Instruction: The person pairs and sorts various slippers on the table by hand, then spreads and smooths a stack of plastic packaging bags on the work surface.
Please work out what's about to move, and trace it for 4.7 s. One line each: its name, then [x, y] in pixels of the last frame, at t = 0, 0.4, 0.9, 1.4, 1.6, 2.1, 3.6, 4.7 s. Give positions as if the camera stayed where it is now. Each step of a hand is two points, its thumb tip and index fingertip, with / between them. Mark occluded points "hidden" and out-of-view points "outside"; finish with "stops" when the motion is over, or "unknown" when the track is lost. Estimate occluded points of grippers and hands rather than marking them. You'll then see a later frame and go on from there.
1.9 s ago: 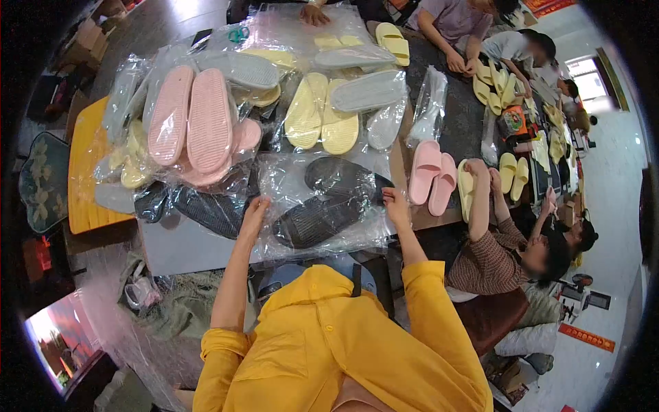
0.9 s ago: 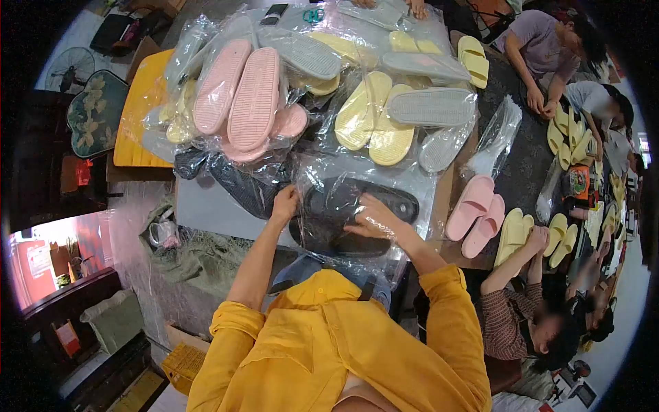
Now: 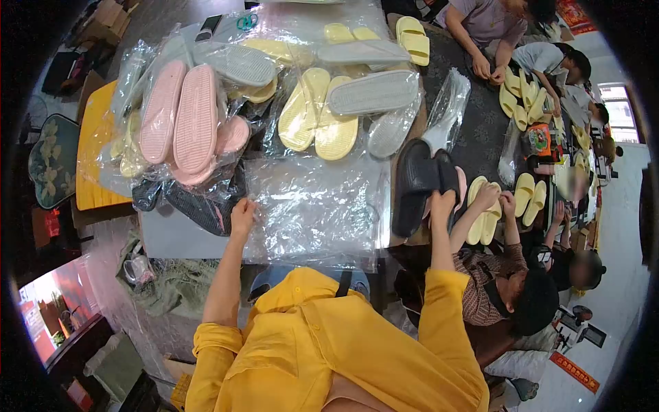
black slipper: [413, 186] [412, 164] stops
left hand: [254, 203]/[254, 207] [254, 205]/[255, 204] [258, 208]/[257, 201] [251, 210]/[247, 201] [242, 240]/[238, 237] [246, 247]/[248, 251] [271, 228]/[271, 213] [269, 224]/[271, 198]
right hand: [435, 190]/[442, 191] [401, 196]/[415, 185] [374, 228]/[376, 225] [368, 243]/[370, 240] [367, 241]/[368, 237] [379, 233]/[389, 221] [369, 236]/[379, 230] [363, 223]/[373, 215]

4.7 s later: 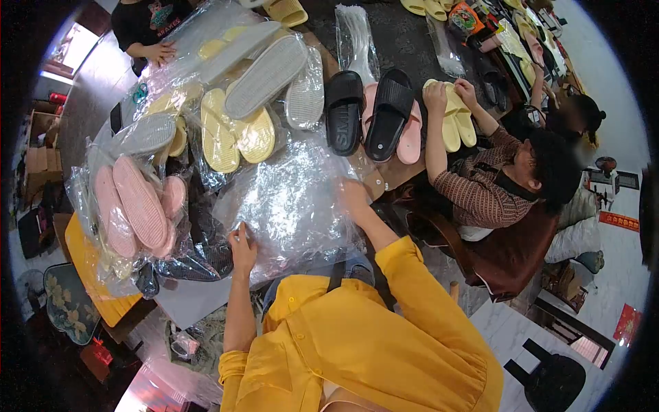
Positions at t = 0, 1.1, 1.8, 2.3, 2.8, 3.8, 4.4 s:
stack of clear plastic bags: [288, 204] [294, 209] [294, 213] [272, 221] [262, 229] [259, 243] [256, 238]
left hand: [253, 245]/[241, 222] [252, 244]/[241, 222] [251, 241]/[230, 224] [229, 247]/[215, 236] [210, 258]/[202, 249] [254, 279]/[249, 274] [236, 272]/[224, 272]
right hand: [334, 195]/[339, 181] [351, 175]/[360, 166] [359, 206]/[359, 209] [280, 232]/[260, 219] [287, 229]/[266, 221] [225, 224]/[222, 219] [215, 228]/[213, 223]

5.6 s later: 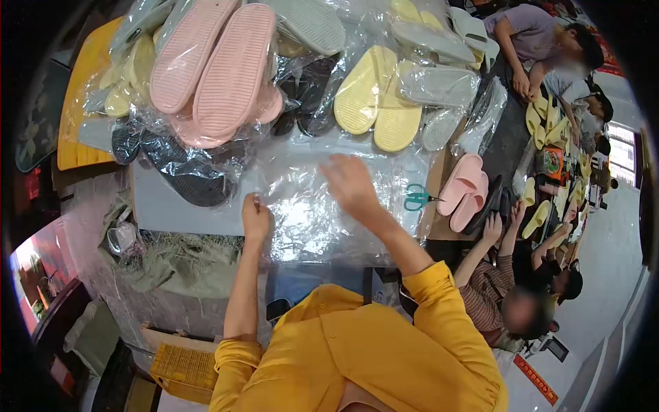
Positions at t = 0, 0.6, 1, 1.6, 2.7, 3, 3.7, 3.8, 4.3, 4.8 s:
stack of clear plastic bags: [335, 206] [350, 202] [352, 204] [340, 206] [315, 206] [315, 201] [318, 198] [319, 198] [312, 196] [317, 194]
left hand: [261, 204]/[260, 198] [290, 199]/[285, 175] [290, 201]/[290, 179] [295, 209]/[291, 183] [304, 277]/[296, 272] [305, 256]/[297, 246] [295, 251]/[282, 245] [294, 252]/[281, 246] [278, 249]/[266, 243] [271, 246]/[260, 237]
right hand: [328, 190]/[324, 163] [325, 207]/[324, 178] [383, 238]/[400, 218] [379, 224]/[382, 208] [325, 217]/[324, 184] [324, 215]/[319, 183] [327, 216]/[324, 185] [327, 216]/[326, 185] [329, 216]/[329, 182] [328, 217]/[329, 188]

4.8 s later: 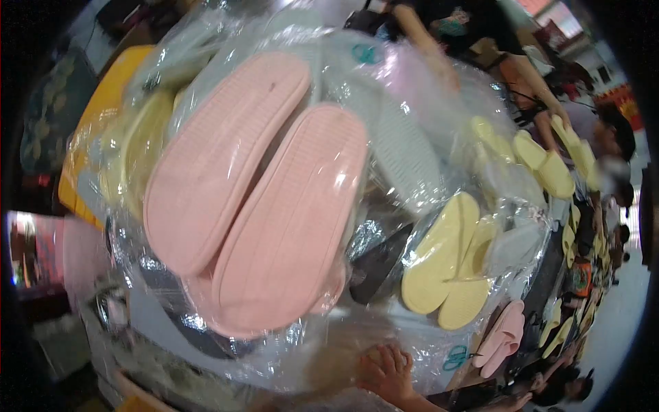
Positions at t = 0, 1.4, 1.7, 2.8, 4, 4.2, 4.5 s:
stack of clear plastic bags: [350, 363] [338, 366] [349, 373] [372, 378] [372, 381] [372, 385] [377, 390]
left hand: [280, 378]/[269, 365] outside outside [338, 365]/[345, 356] [341, 376]/[351, 366] [346, 384]/[359, 368] [347, 382]/[363, 367]
right hand: [359, 387]/[365, 359] [353, 386]/[365, 356] [357, 385]/[364, 361] outside outside outside outside/[368, 410]

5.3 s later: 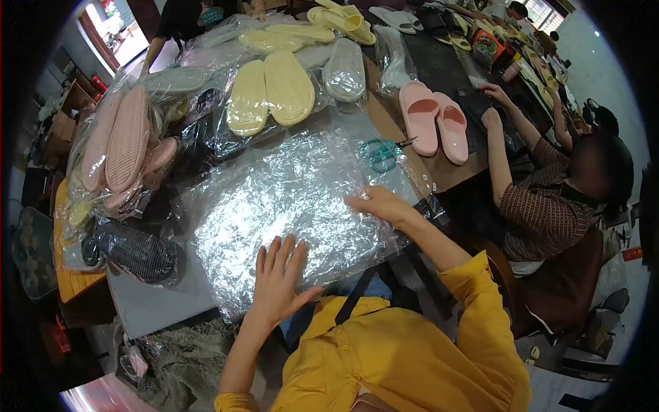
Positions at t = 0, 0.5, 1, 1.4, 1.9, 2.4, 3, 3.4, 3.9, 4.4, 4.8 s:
stack of clear plastic bags: [288, 221] [348, 205] [349, 197] [331, 206] [293, 212] [294, 211] [301, 208] [290, 209] [294, 216] [283, 224] [287, 224]
left hand: [318, 289]/[301, 243] [314, 315]/[313, 310] [265, 274]/[260, 261] [236, 249]/[239, 239] [199, 253]/[193, 243] [220, 285]/[209, 262] [214, 287]/[212, 254] [202, 284]/[194, 267] [229, 252]/[217, 222] [242, 256]/[235, 231] [242, 257]/[235, 231]
right hand: [346, 202]/[351, 201] [422, 178]/[420, 173] [420, 181]/[418, 173] [420, 178]/[417, 170] [371, 202]/[372, 194] [373, 202]/[375, 196] [378, 204]/[381, 191] [362, 203]/[368, 199] [357, 208]/[363, 201] [432, 234]/[431, 223] [392, 313]/[390, 303]

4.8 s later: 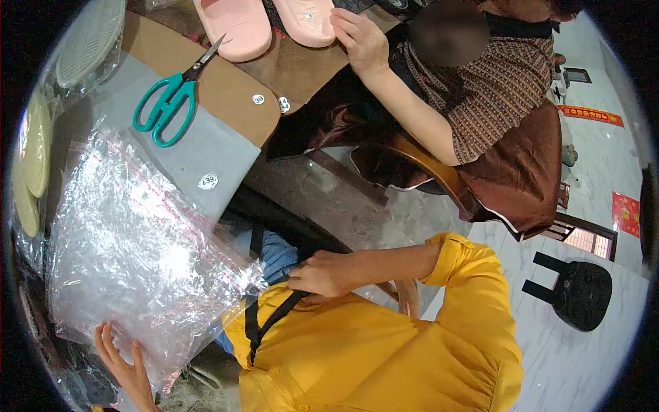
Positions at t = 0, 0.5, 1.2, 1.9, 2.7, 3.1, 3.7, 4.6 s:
left hand: [131, 344]/[106, 325] [129, 343]/[103, 325] [131, 343]/[105, 322] [135, 345]/[105, 323] [246, 381]/[231, 348] [265, 379]/[270, 362] outside/[258, 400] [204, 359]/[195, 350]
right hand: [306, 304]/[299, 287] [317, 294]/[308, 284] [313, 331]/[306, 313] [300, 381]/[290, 369] outside [268, 383]/[254, 368] [326, 270]/[330, 253] [325, 343]/[303, 285]

